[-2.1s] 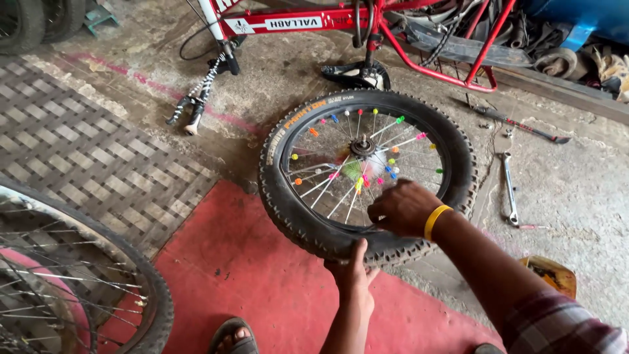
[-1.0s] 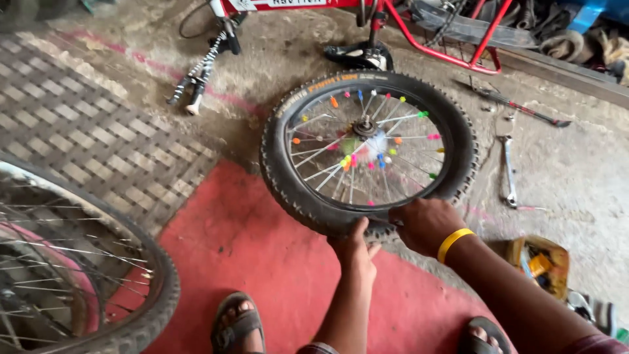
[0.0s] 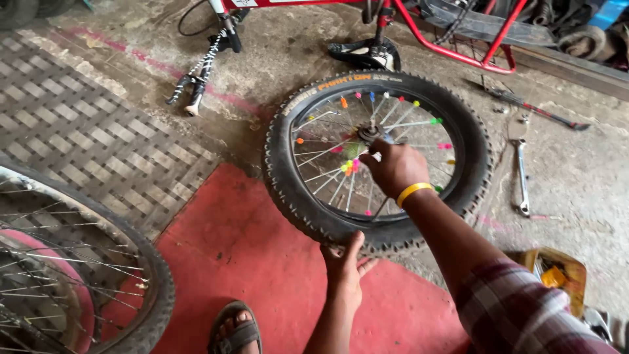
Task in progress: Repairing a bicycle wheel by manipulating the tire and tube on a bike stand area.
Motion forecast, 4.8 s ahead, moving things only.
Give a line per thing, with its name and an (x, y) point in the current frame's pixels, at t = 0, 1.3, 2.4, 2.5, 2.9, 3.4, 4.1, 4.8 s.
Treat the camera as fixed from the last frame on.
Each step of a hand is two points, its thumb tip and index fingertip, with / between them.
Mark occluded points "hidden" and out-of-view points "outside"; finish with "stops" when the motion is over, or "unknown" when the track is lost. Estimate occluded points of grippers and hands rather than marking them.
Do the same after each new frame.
fat-tire bicycle wheel with colorful spoke beads: (377, 161) (375, 156) (378, 159) (381, 159) (370, 152) (369, 152) (367, 150) (379, 157)
bent steel tire lever: (381, 202) (404, 223) (386, 197) (390, 198) (390, 168) (380, 168) (370, 158) (390, 163)
left hand: (360, 236)/(341, 232) (367, 228)/(342, 220) (365, 224)/(340, 220) (369, 223)/(339, 225) (364, 216)/(325, 216) (344, 209)/(307, 214) (330, 194)/(287, 197) (372, 221)/(325, 219)
right hand: (362, 157)/(368, 154) (430, 236)/(420, 228) (370, 173)/(377, 163) (368, 151)/(380, 139) (389, 159)/(387, 164) (384, 158)/(365, 160) (360, 153)/(352, 171) (389, 154)/(373, 166)

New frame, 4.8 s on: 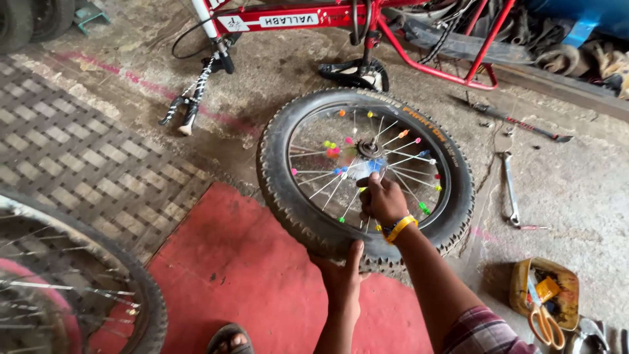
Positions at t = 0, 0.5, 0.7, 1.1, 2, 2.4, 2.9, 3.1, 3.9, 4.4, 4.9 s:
bent steel tire lever: (377, 184) (462, 189) (426, 224) (426, 236) (378, 199) (376, 190) (387, 216) (354, 260) (348, 252) (366, 203) (463, 200)
dark steel tire lever: hidden hidden hidden (424, 120) (421, 128) (423, 129) (440, 162) (442, 165) (440, 172) (437, 171) (439, 185)
left hand: (359, 243)/(314, 241) (305, 237)/(287, 235) (325, 236)/(277, 241) (312, 225)/(279, 234) (348, 242)/(325, 239) (315, 226)/(288, 228) (326, 225)/(314, 221) (325, 229)/(319, 222) (328, 229)/(320, 226) (330, 225)/(310, 227) (293, 207)/(280, 206)
right hand: (376, 176)/(361, 188) (457, 185)/(444, 187) (414, 224)/(406, 220) (412, 241)/(405, 246) (369, 190)/(367, 206) (374, 180)/(368, 195) (373, 218)/(363, 223) (343, 263)/(340, 247) (332, 254)/(332, 234) (367, 192)/(360, 203) (468, 192)/(451, 195)

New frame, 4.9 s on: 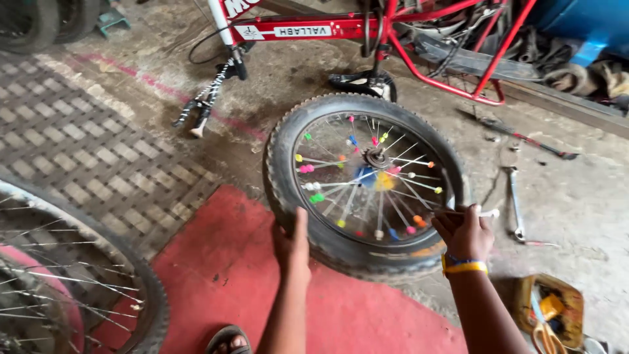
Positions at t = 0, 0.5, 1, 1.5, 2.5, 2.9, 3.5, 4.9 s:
bent steel tire lever: (470, 213) (370, 270) (357, 275) (367, 227) (396, 261) (373, 271) (377, 215) (395, 302)
dark steel tire lever: (446, 196) (446, 210) (446, 205) (439, 210) (438, 215) (440, 218) (433, 209) hidden
left hand: (301, 210)/(288, 209) (338, 233)/(326, 226) (337, 237)/(319, 227) (341, 237)/(309, 234) (349, 235)/(333, 227) (343, 246)/(320, 232) (347, 225)/(301, 231) (352, 272)/(369, 240)
right hand: (475, 205)/(458, 208) (364, 272)/(362, 261) (349, 272)/(349, 254) (384, 207)/(375, 220) (396, 263)/(390, 253) (364, 287)/(366, 277) (379, 202)/(378, 214) (459, 210)/(457, 206)

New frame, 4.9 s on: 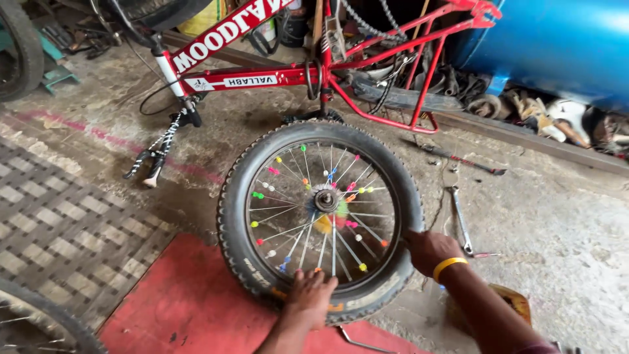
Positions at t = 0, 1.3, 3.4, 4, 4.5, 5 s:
left hand: (318, 315)/(332, 278) (331, 274)/(330, 255) (335, 275)/(329, 266) unknown
right hand: (408, 239)/(407, 235) (359, 319)/(348, 273) (350, 267)/(338, 252) (347, 271)/(337, 259) (372, 306)/(339, 258) (369, 307)/(341, 259)

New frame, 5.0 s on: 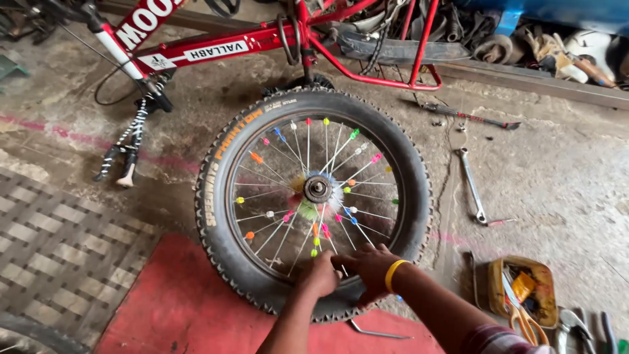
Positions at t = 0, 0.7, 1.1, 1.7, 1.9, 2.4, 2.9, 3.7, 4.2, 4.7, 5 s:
left hand: (341, 274)/(334, 262) (328, 275)/(331, 271) (334, 273)/(335, 270) (334, 274)/(333, 271) (333, 279)/(335, 269) (332, 276)/(329, 272) (327, 276)/(326, 271) (315, 274)/(317, 262) (310, 259)/(310, 247) (327, 264)/(324, 266) (331, 261)/(327, 268)
right hand: (369, 311)/(335, 258) (340, 265)/(347, 265) (344, 270)/(350, 269) (339, 267)/(348, 266) (335, 264)/(347, 263) (345, 285)/(342, 248) (342, 292)/(338, 248) (334, 272)/(341, 255) (330, 271)/(337, 253) (337, 270)/(338, 258) (336, 272)/(338, 259)

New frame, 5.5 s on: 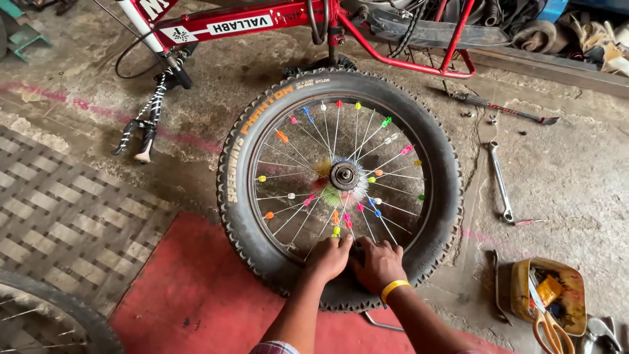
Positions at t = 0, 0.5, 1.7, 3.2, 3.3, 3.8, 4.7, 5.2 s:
fat-tire bicycle wheel with colorful spoke beads: (340, 188) (340, 187) (337, 187) (340, 203) (339, 201) (347, 193) stops
left hand: (350, 235)/(342, 250) (350, 234)/(342, 250) (339, 253)/(343, 247) (349, 274)/(350, 270) (351, 274)/(353, 268) (353, 268)/(356, 262) (353, 262)/(355, 255) (347, 260)/(351, 253)
right hand: (353, 259)/(360, 240) (354, 257)/(362, 238) (361, 261)/(358, 229) (428, 278)/(416, 233) (425, 282)/(414, 239) (410, 258)/(396, 221) (412, 337)/(381, 284) (410, 347)/(381, 285)

